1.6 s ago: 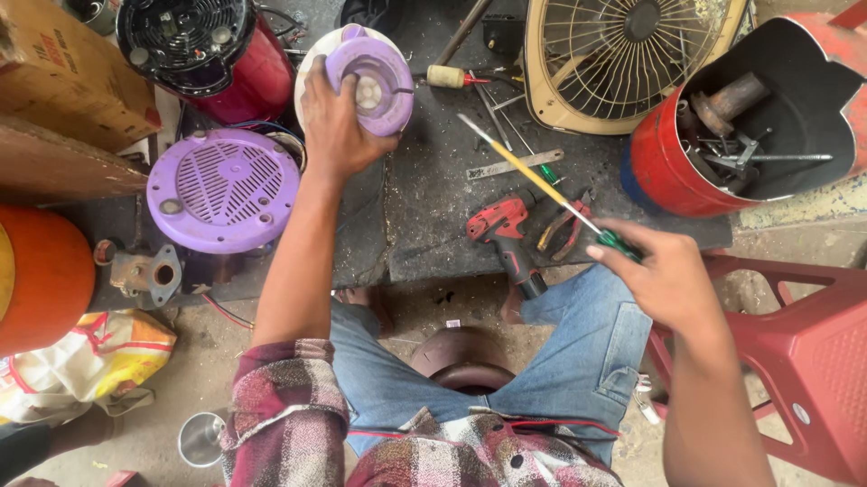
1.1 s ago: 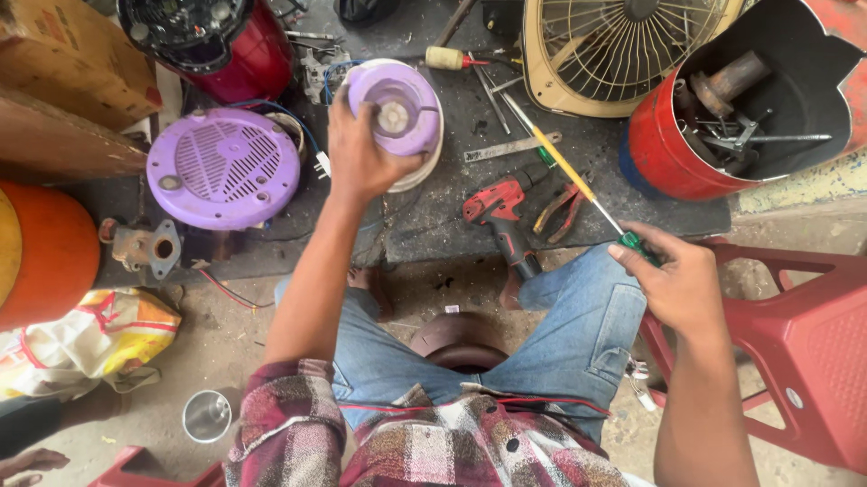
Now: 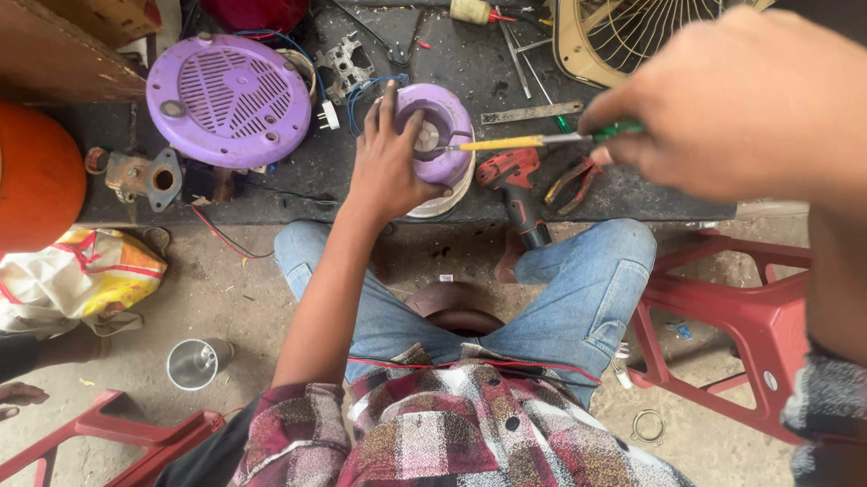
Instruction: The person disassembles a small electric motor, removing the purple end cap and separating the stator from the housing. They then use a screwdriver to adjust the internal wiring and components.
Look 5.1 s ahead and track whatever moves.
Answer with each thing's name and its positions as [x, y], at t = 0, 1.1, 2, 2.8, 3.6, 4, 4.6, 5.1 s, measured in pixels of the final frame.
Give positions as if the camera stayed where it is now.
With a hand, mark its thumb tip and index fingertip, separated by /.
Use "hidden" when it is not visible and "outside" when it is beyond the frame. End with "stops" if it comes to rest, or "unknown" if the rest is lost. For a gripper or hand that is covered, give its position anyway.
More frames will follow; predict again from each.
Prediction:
green-handled screwdriver with yellow shaft: [542, 141] [474, 99] [493, 62] [486, 119] [486, 86] [453, 70] stops
purple cup-shaped motor cap: [431, 134] [414, 126] [416, 101] [407, 94] [413, 96] [403, 95] [461, 12] [546, 100]
white mixer base with motor: [428, 161] [414, 154] [414, 132] [408, 127] [405, 121] stops
small white plastic coupler: [425, 137] [425, 137] [425, 137] [425, 137] [349, 133] [379, 181] [368, 185] hidden
left hand: [444, 196]/[424, 108] [424, 181]/[393, 107] [422, 156]/[407, 78] [420, 150]/[385, 77] [359, 140]/[342, 141] [390, 185]/[375, 185] [381, 190]/[366, 188] [388, 129]/[374, 117]
right hand: [621, 155]/[606, 124] [556, 117]/[542, 81] [581, 98]/[573, 64] [568, 204]/[571, 175] [510, 147]/[520, 125] [406, 154]/[435, 34] [469, 48]/[505, 10] [518, 114]/[557, 96]

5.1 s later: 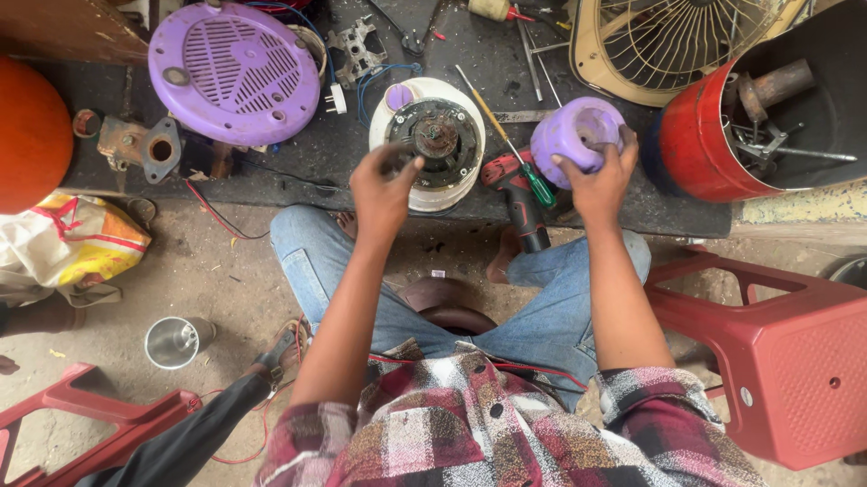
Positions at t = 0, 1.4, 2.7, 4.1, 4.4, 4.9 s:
left hand: [422, 161]/[408, 147] [400, 168]/[387, 152] [425, 237]/[413, 223] [418, 225]/[406, 216] stops
right hand: [549, 152]/[589, 139] [538, 209]/[556, 186] [460, 147]/[472, 111] [432, 150]/[445, 117] [434, 146]/[440, 113] [445, 111]/[448, 110]

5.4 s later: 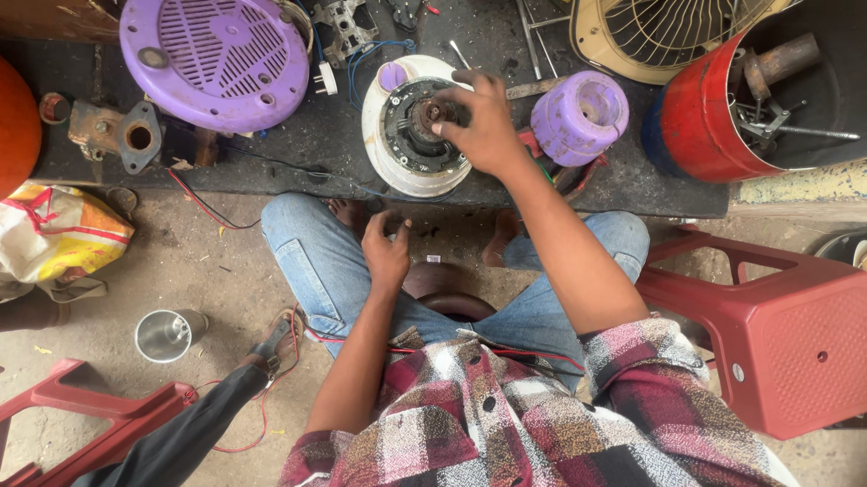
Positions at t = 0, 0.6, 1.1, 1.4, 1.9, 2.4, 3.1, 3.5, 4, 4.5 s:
small white plastic coupler: hidden hidden hidden hidden hidden hidden hidden [413, 221] [336, 125] [350, 102]
small rusty metal washer: [433, 112] [435, 109] [440, 100] [473, 98] [578, 161] [614, 174] [614, 172] [616, 169] stops
left hand: [409, 214]/[397, 206] [410, 214]/[397, 205] [410, 215]/[398, 206] [410, 213]/[398, 206] [414, 213]/[400, 205] [419, 215]/[407, 206] [428, 211]/[418, 204] [423, 200]/[426, 189] [373, 134]/[331, 108] [463, 173]/[444, 144]
right hand: [429, 127]/[432, 91] [438, 111]/[432, 97] [434, 98]/[421, 89] [477, 99]/[465, 84] [581, 154]/[583, 139] [620, 160]/[621, 153] [617, 171]/[631, 152] [592, 171]/[598, 164] [553, 193]/[562, 170] [546, 193]/[556, 174]

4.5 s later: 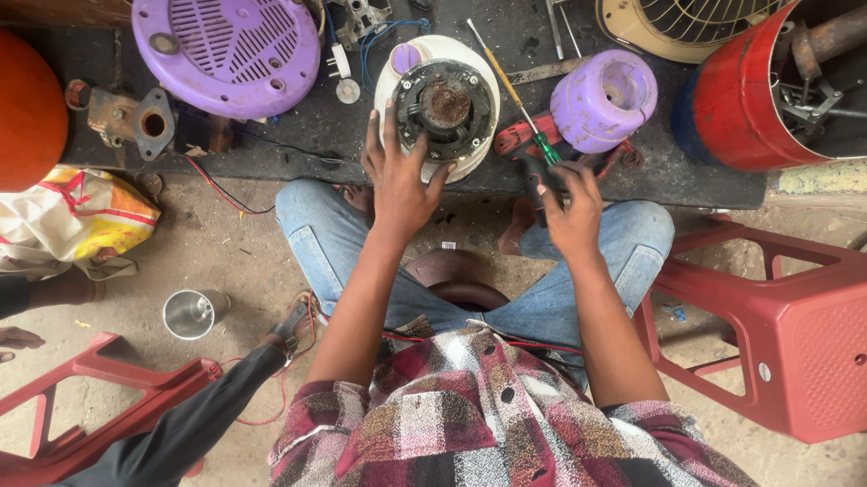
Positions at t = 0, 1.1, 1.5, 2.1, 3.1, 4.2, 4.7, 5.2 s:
left hand: [449, 167]/[428, 136] [451, 176]/[434, 133] [449, 181]/[432, 139] [449, 169]/[381, 112] outside outside outside outside
right hand: [542, 188]/[553, 167] [550, 196]/[560, 177] [555, 202]/[565, 185] [520, 210]/[530, 182] [495, 231]/[499, 211] [498, 219]/[499, 201] [501, 221]/[506, 208] [504, 213]/[508, 196]

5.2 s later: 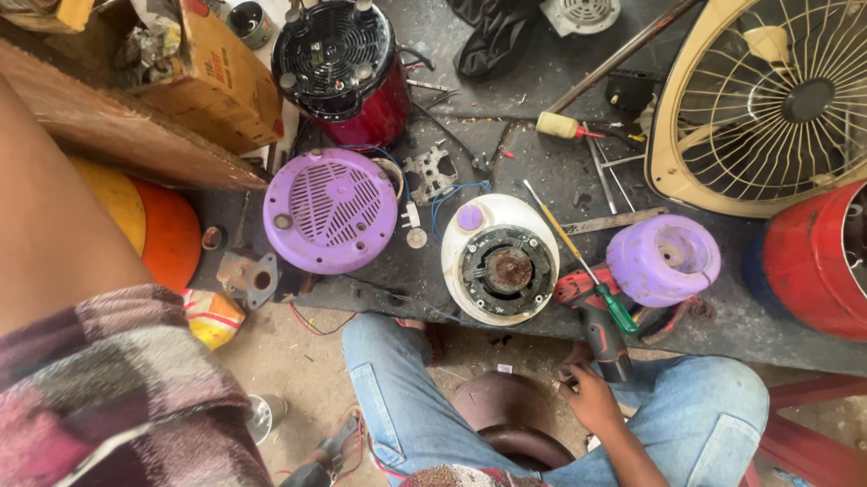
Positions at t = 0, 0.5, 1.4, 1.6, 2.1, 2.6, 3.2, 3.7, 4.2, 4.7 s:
dark-handled cleaning brush: hidden [544, 356] [550, 374] [616, 362] [513, 315] [521, 282] [478, 328] [514, 356] [570, 338] [491, 365]
left hand: [116, 115]/[81, 93] [547, 448]/[565, 428] [453, 419]/[442, 407] [444, 413]/[431, 398] [452, 420]/[441, 406] [440, 421]/[431, 406] [440, 422]/[429, 408] [433, 420]/[423, 406] [437, 428]/[428, 413] [435, 436]/[426, 421]
right hand: [554, 382]/[559, 362] [552, 406]/[577, 363] [558, 381]/[552, 367] [582, 364]/[579, 354] [507, 340]/[505, 323] [517, 304]/[511, 287] [473, 340]/[473, 327] [509, 374]/[503, 352] [555, 349]/[549, 337] [486, 373]/[488, 359]

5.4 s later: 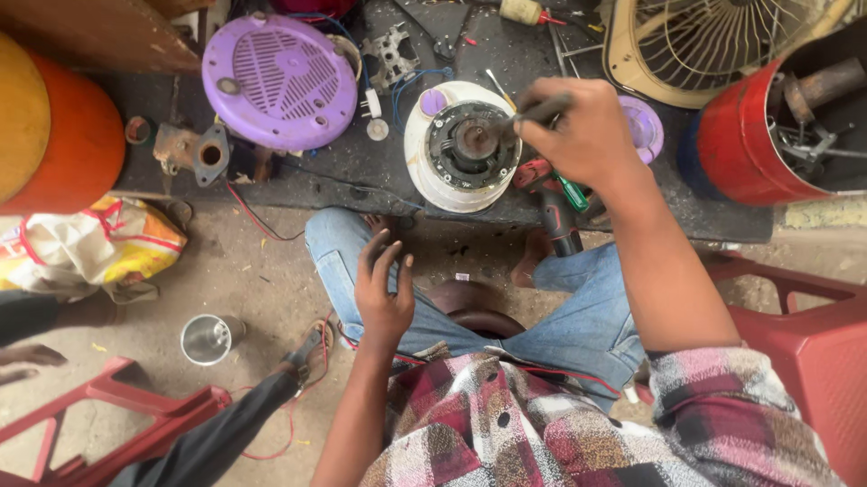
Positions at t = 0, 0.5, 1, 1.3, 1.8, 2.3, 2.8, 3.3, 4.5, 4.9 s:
dark-handled cleaning brush: [528, 119] [537, 131] [521, 123] [548, 118] [492, 170] [579, 181] [523, 86] [523, 86] hidden hidden
left hand: [409, 257]/[397, 242] [428, 253]/[418, 237] [418, 256]/[408, 241] [416, 255]/[406, 238] [426, 251]/[415, 235] [456, 199]/[419, 150] [494, 190]/[417, 119] [487, 188]/[413, 119] stops
right hand: [521, 131]/[522, 119] [535, 127]/[543, 120] [520, 120]/[530, 113] [524, 118]/[532, 111] [493, 175]/[492, 158] [566, 202]/[576, 168] [489, 186]/[499, 103] [466, 168]/[451, 121] [467, 154]/[440, 106] [471, 150]/[443, 105]

